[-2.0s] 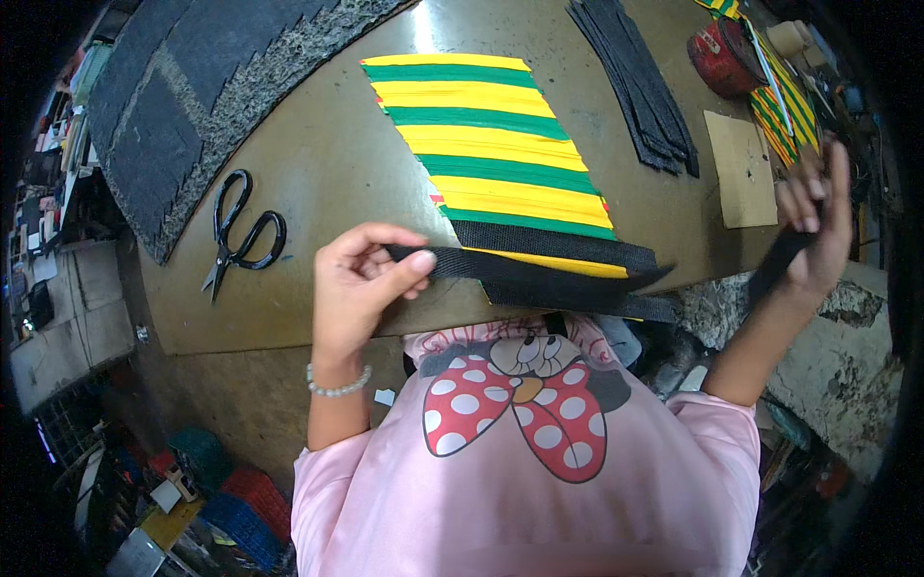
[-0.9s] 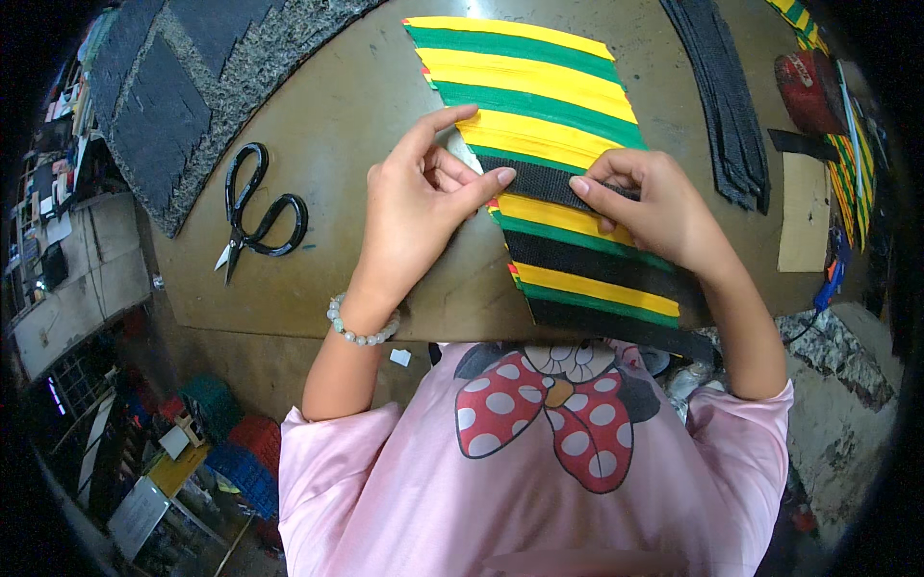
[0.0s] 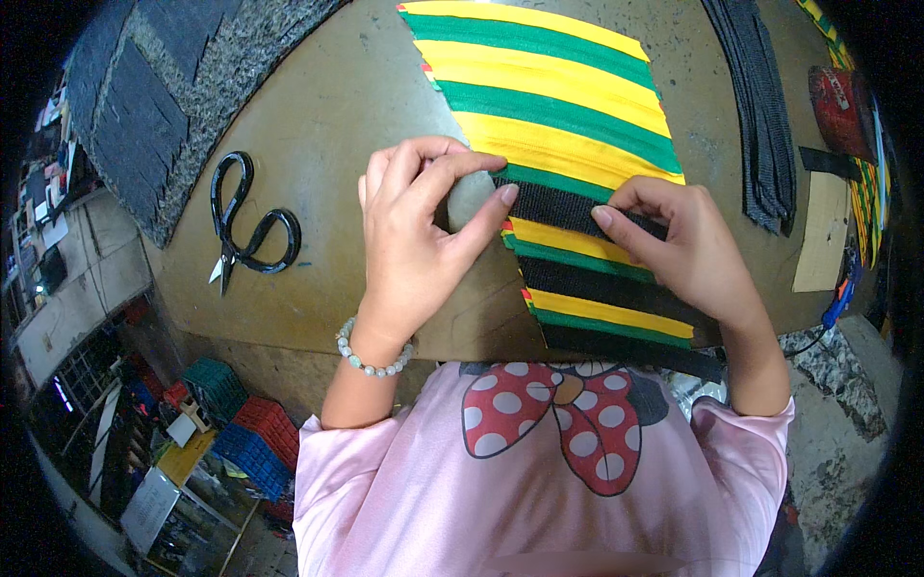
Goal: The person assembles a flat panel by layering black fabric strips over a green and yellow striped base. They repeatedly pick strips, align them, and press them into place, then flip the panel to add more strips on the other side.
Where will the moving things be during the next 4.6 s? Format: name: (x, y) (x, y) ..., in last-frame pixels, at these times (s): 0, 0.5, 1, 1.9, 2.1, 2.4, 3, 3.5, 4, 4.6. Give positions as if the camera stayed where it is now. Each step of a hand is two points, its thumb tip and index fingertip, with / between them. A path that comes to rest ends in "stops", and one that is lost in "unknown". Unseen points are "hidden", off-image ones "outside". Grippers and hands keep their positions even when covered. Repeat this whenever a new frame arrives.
left hand: (498, 199)/(489, 169) (498, 196)/(494, 168) (491, 215)/(521, 202) (495, 213)/(527, 195) (494, 231)/(525, 194) (539, 264)/(570, 202) (552, 267)/(580, 212) (581, 253)/(592, 205) (571, 256)/(589, 204) (602, 269)/(620, 216)
right hand: (601, 216)/(617, 225) (598, 217)/(615, 220) (594, 213)/(619, 217) (592, 213)/(610, 213) (594, 216)/(610, 215) (601, 212)/(624, 216) (640, 227)/(659, 228) (639, 230)/(649, 227) (638, 225)/(655, 225) (650, 229)/(668, 230)

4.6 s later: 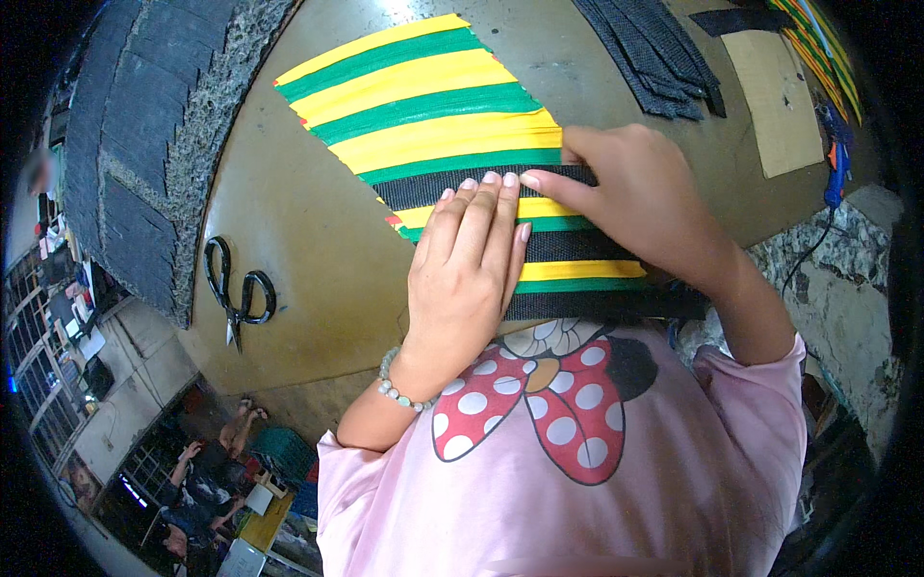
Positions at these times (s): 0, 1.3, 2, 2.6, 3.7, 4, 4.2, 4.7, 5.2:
black fabric strip: (508, 183) (515, 178) (515, 174) (517, 171) (533, 214) stops
black fabric strip: (742, 22) (742, 22) (742, 22) (742, 22) (742, 22) (742, 22) (742, 22) (750, 3) (521, 288)
left hand: (521, 234)/(509, 177) (541, 241)/(519, 176) (540, 237)/(525, 174) (566, 231)/(531, 167) (473, 263)/(469, 230) (449, 258)/(450, 234) (444, 255)/(445, 234) (431, 279)/(433, 255) (440, 271)/(446, 273)
right hand: (547, 176)/(578, 170) (604, 170)/(621, 166) (601, 175)/(620, 166) (570, 221)/(558, 175) (673, 17)/outside outside outside (735, 14)/outside (513, 291)/(538, 291)

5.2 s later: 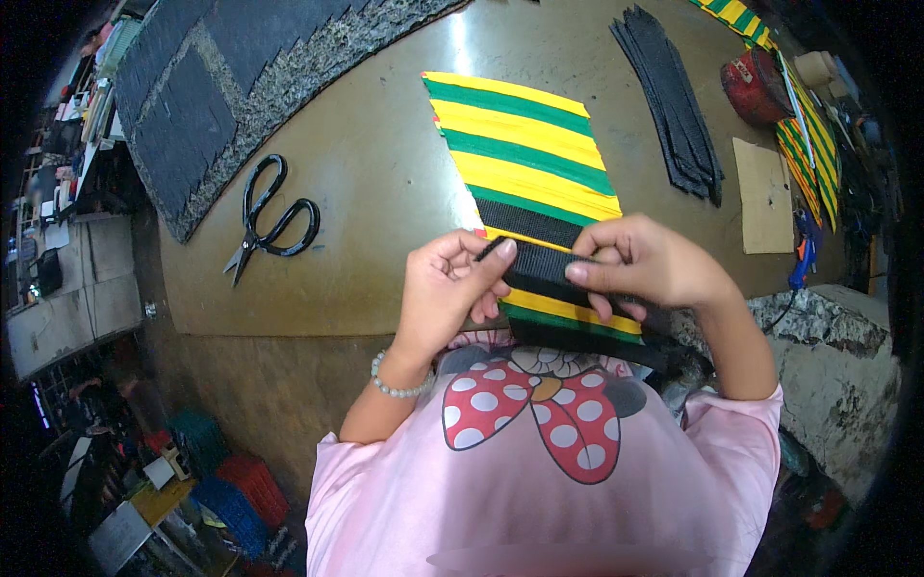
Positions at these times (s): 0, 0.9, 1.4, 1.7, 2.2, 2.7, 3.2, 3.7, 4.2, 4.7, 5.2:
black fabric strip: (573, 274) (536, 172) (529, 168) (527, 168) (529, 170) (533, 172) (533, 173) (536, 172) (553, 177) stops
left hand: (507, 249)/(504, 256) (428, 159)/(429, 136) (444, 157)/(446, 140) (455, 163)/(446, 141) stops
right hand: (566, 276)/(577, 287) (493, 170)/(511, 180) (493, 162)/(511, 170) (491, 161)/(512, 169) (518, 169)/(547, 170) (548, 173)/(566, 182) (546, 172)/(564, 181) (544, 174)/(564, 181) (566, 183)/(592, 188) (580, 185)/(596, 187) (576, 183)/(594, 184)

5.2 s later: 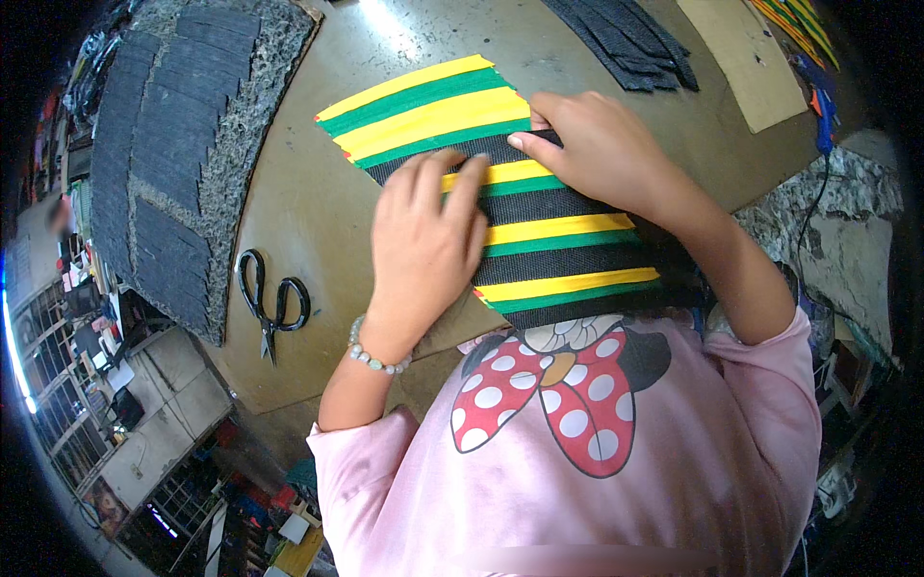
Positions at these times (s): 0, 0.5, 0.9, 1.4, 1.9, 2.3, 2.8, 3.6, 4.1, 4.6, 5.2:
green and yellow striped panel: (498, 189) (498, 189) (498, 189) (498, 189) (494, 188) (493, 187) (530, 184) stops
black fabric strip: (484, 150) (499, 152) (499, 151) (502, 149) (498, 152) (496, 152) (536, 174) stops
black fabric strip: hidden hidden hidden hidden hidden hidden outside hidden (456, 113) (464, 126) (464, 128)
left hand: (465, 216)/(485, 158) (480, 215)/(508, 155) (481, 214)/(509, 155) (482, 214)/(516, 153) (448, 200)/(450, 156) (434, 194)/(439, 161) (477, 223)/(476, 176) (605, 19)/outside (363, 141)/(375, 146) (375, 161)/(375, 135) (379, 163)/(380, 138)
right hand: (517, 140)/(542, 129) (560, 134)/(584, 129) (561, 133)/(586, 129) (577, 140)/(605, 124) (551, 190)/(538, 137) (525, 190)/(502, 139) outside unknown

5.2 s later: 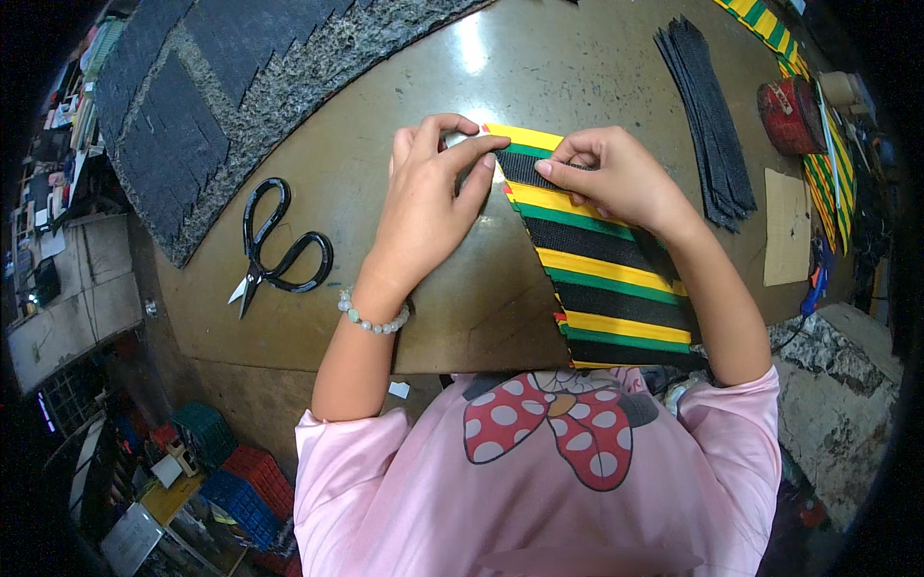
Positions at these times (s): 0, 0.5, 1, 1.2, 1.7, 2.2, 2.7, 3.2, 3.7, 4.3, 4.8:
left hand: (486, 167)/(498, 144) (499, 169)/(496, 146) (500, 174)/(495, 145) (499, 174)/(501, 145) (492, 189)/(530, 182) (494, 190)/(526, 183) (528, 218)/(559, 193) (525, 194)/(523, 184) (524, 199)/(516, 187) (522, 198)/(515, 185) (533, 208)/(547, 182)
right hand: (536, 169)/(553, 184) (532, 173)/(549, 183) (547, 172)/(574, 174) (575, 180)/(602, 184) (577, 185)/(602, 185) (576, 188)/(597, 184) (597, 194)/(616, 192) (558, 188)/(577, 174) (574, 191)/(597, 191) (575, 186)/(597, 184) (572, 185)/(597, 181)

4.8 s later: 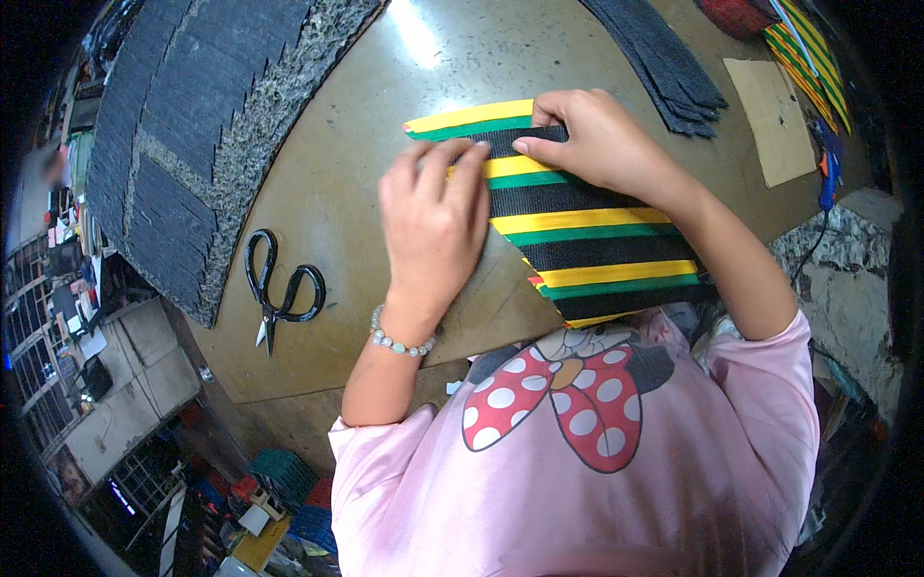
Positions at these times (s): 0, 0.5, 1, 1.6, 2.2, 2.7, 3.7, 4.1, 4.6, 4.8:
green and yellow striped panel: (556, 202) (556, 202) (556, 202) (556, 202) (556, 202) (556, 202) (556, 202) (556, 202) (493, 204) (445, 178)
black fabric strip: (513, 143) (522, 141) (519, 140) (529, 136) (527, 133) (534, 139) (534, 143) (543, 143) stops
left hand: (482, 182)/(484, 153) (493, 194)/(518, 151) (497, 197)/(524, 151) (529, 189)/(550, 139) (526, 186)/(556, 142) (527, 189)/(566, 132) (537, 189)/(560, 136) (479, 204)/(477, 154) (358, 263)/(344, 254) (413, 309)/(394, 314)
right hand: (518, 147)/(546, 134) (563, 139)/(592, 129) (561, 138)/(585, 122) (555, 143)/(579, 125) (557, 137)/(584, 122) (605, 128)/(634, 134) (617, 147)/(621, 102) (584, 184)/(571, 134) (620, 272)/(623, 234) (546, 186)/(543, 138)

